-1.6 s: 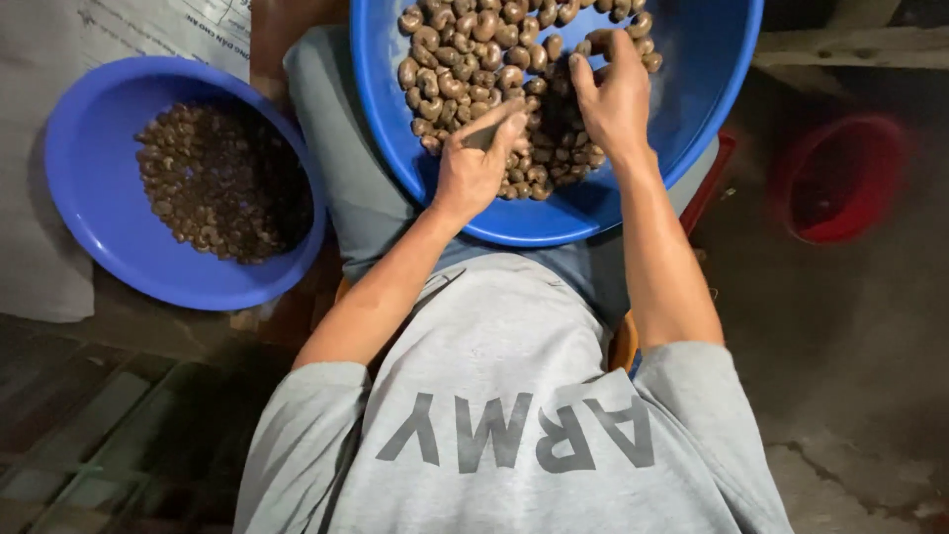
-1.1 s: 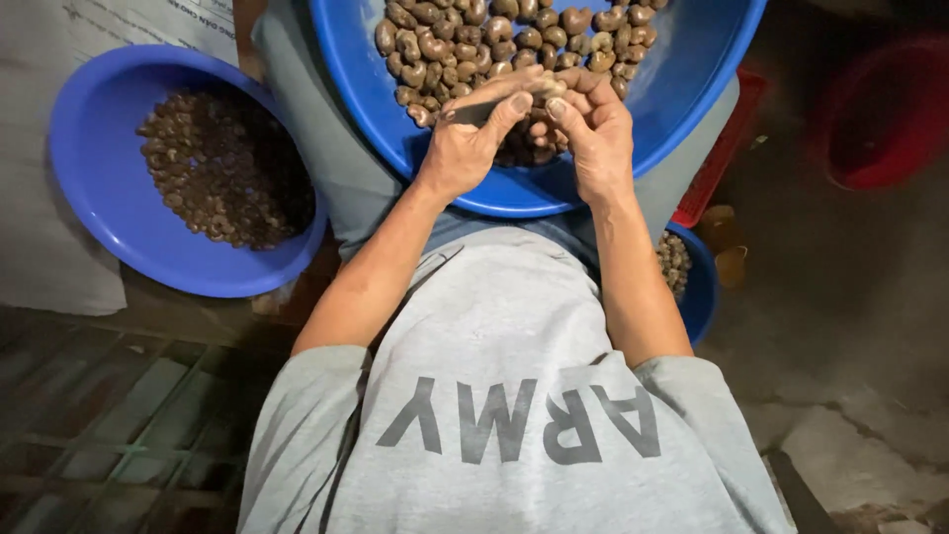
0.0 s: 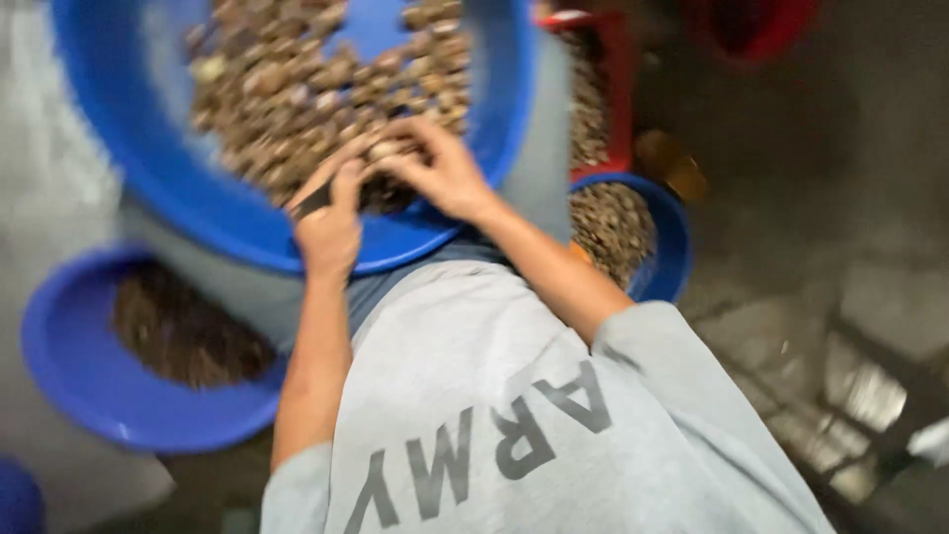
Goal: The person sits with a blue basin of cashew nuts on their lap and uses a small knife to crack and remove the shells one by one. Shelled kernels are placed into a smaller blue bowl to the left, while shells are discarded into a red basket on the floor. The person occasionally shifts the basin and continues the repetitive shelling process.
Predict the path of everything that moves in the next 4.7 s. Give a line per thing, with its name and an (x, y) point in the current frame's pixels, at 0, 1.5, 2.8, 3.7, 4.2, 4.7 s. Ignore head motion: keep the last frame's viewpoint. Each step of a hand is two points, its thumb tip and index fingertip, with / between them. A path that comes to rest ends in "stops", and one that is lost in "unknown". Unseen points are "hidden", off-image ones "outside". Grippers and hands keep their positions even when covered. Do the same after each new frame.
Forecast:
small knife: (319, 196) (353, 169) (307, 169) (318, 200) (330, 190) (332, 193)
cashew nut: (383, 151) (406, 141) hidden hidden hidden hidden
left hand: (359, 164)/(361, 153) (387, 144)/(397, 129) (322, 151)/(332, 122) (343, 173)/(346, 151) (360, 163)/(358, 140) (365, 167)/(367, 146)
right hand: (384, 172)/(383, 140) (412, 149)/(402, 127) (501, 61)/(497, 35) (410, 131)/(391, 115) (396, 145)/(386, 118) (394, 159)/(389, 129)

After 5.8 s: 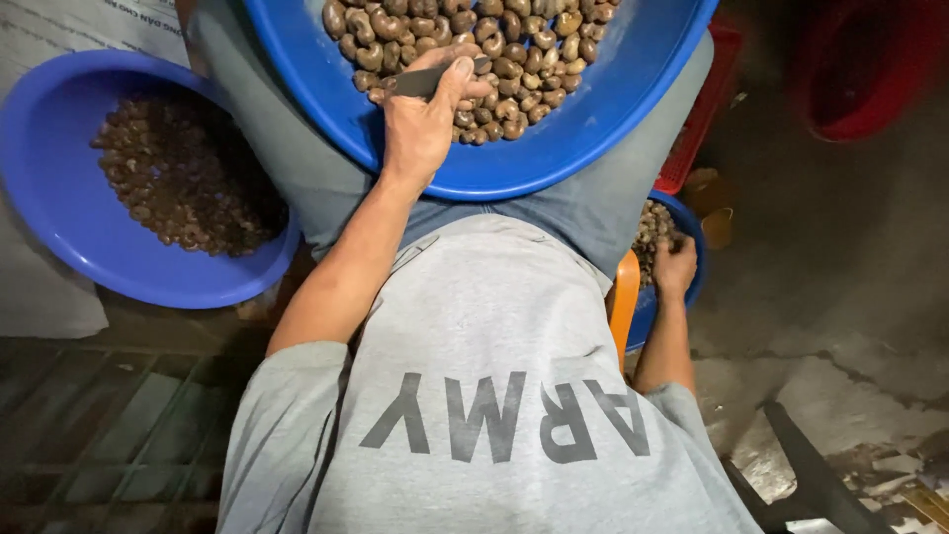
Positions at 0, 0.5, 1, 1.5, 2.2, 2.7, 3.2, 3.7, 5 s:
small knife: (430, 80) (421, 91) (420, 92) (439, 104) (437, 108) (434, 106) (430, 98) (433, 89) (425, 97)
cashew nut: hidden hidden hidden (500, 77) (501, 81) (504, 85) (563, 83) hidden hidden
left hand: (466, 69)/(472, 53) (454, 79)/(461, 57) (453, 79)/(460, 57) (480, 96)/(491, 72) (480, 97)/(494, 75) (480, 92)/(491, 73) (471, 84)/(481, 60) (471, 77)/(478, 58) (463, 82)/(470, 57)
right hand: (663, 239)/(674, 236) (573, 36)/(573, 6) (550, 51)/(562, 13) (510, 89)/(500, 63) (516, 92)/(499, 58) (507, 95)/(505, 69) (553, 95)/(564, 74) (664, 227)/(671, 231) (519, 75)/(518, 47)

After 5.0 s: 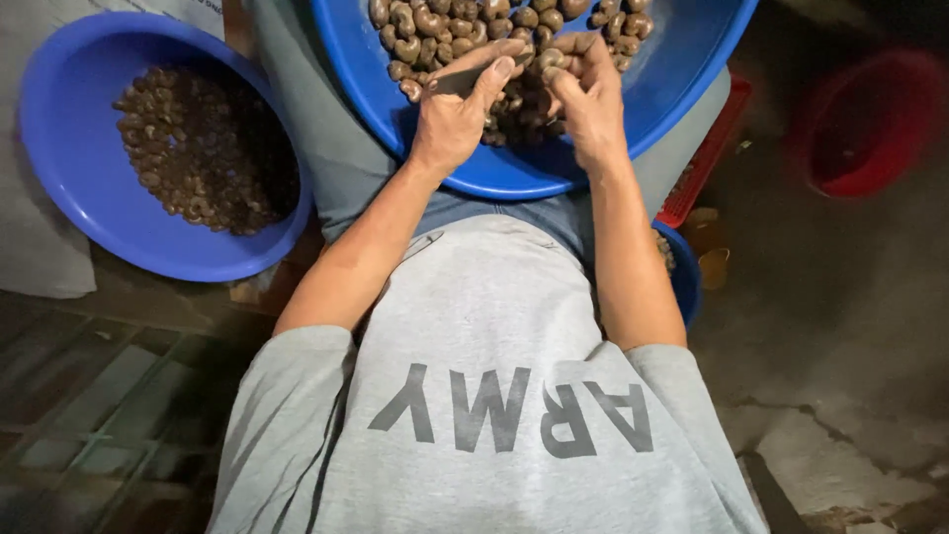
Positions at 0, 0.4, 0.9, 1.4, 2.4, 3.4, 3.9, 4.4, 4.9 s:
large blue basin of cashews: (531, 56) (531, 56) (531, 56) (531, 56) (531, 56) (649, 55) (602, 84) (557, 45) (564, 39)
small knife: (467, 80) (481, 84) (476, 83) (458, 75) (309, 18) (333, 57) (272, 96) (236, 78) (263, 88)
cashew nut: (550, 62) (537, 66) (537, 72) (731, 144) hidden hidden hidden hidden hidden
left hand: (507, 69)/(515, 47) (522, 77)/(533, 59) (518, 74)/(529, 54) (496, 60)/(506, 41) (338, 12)/(350, 10) (386, 82)/(363, 71) (334, 88)/(317, 89) (292, 42)/(289, 132) (312, 58)/(315, 138)
right hand: (554, 74)/(556, 47) (534, 80)/(552, 57) (540, 88)/(553, 63) (725, 147)/(747, 143) (793, 170)/(806, 144) (759, 136)/(811, 83) (747, 142)/(785, 96) (741, 112)/(794, 67) (752, 99)/(816, 46)

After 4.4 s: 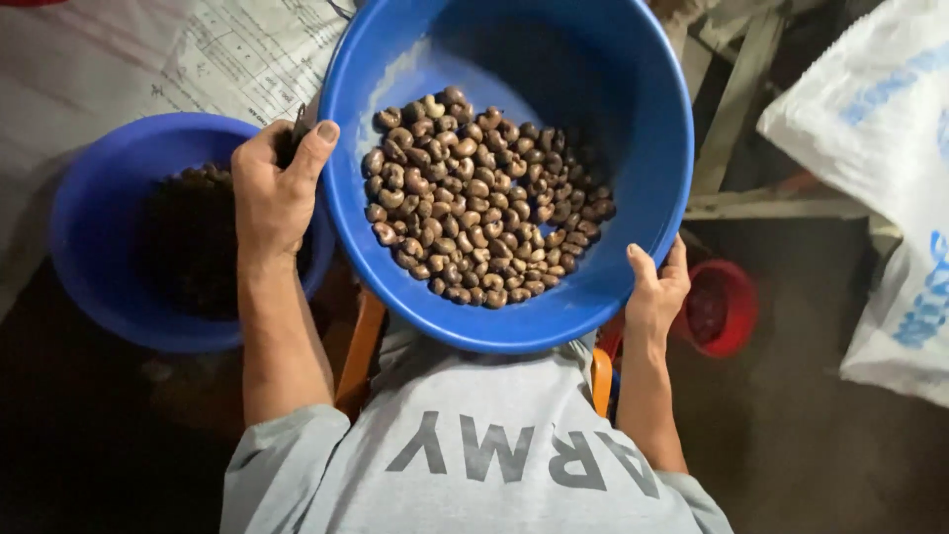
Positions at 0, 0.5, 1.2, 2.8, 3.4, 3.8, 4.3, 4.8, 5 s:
large blue basin of cashews: (506, 160) (512, 164) (526, 181) (507, 184) stops
small knife: (294, 133) (306, 149) (298, 152) (446, 195) (480, 188) (484, 195) (471, 211) (467, 212) (461, 212)
left hand: (339, 123)/(314, 177) (345, 140)/(328, 191) (335, 145)/(323, 183) (419, 162)/(448, 188) (496, 193)/(509, 173) (499, 200)/(507, 184) (496, 218)/(505, 201) (494, 223)/(505, 204) (488, 220)/(500, 198)
right hand: (632, 244)/(661, 221) (638, 237)/(672, 209) (660, 228)/(672, 206) (514, 159)/(510, 161) (513, 204)/(527, 183) (520, 209)/(537, 184) (517, 214)/(543, 195) (520, 213)/(530, 190) (516, 216)/(520, 185)

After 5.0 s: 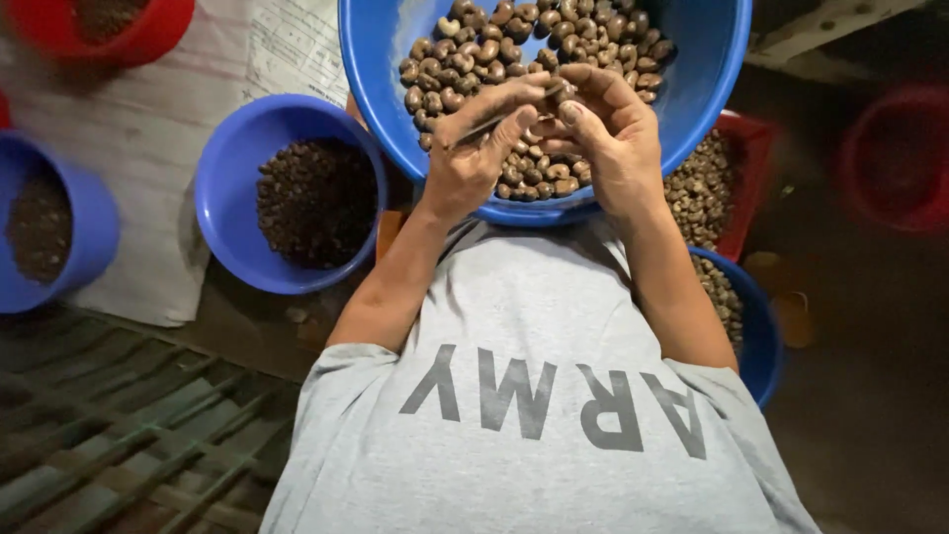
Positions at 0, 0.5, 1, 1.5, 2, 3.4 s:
small knife: (501, 119) (487, 121) (489, 117) (486, 121) (482, 118) (436, 115)
left hand: (533, 120)/(541, 91) (528, 119)/(536, 95) (528, 116)/(535, 94) (522, 112)/(531, 98) (509, 107)/(521, 90) (465, 99)/(472, 70)
right hand: (568, 110)/(568, 72) (564, 117)/(568, 82) (570, 121)/(574, 87) (571, 125)/(572, 94) (726, 193)/(730, 186) (533, 118)/(533, 86)

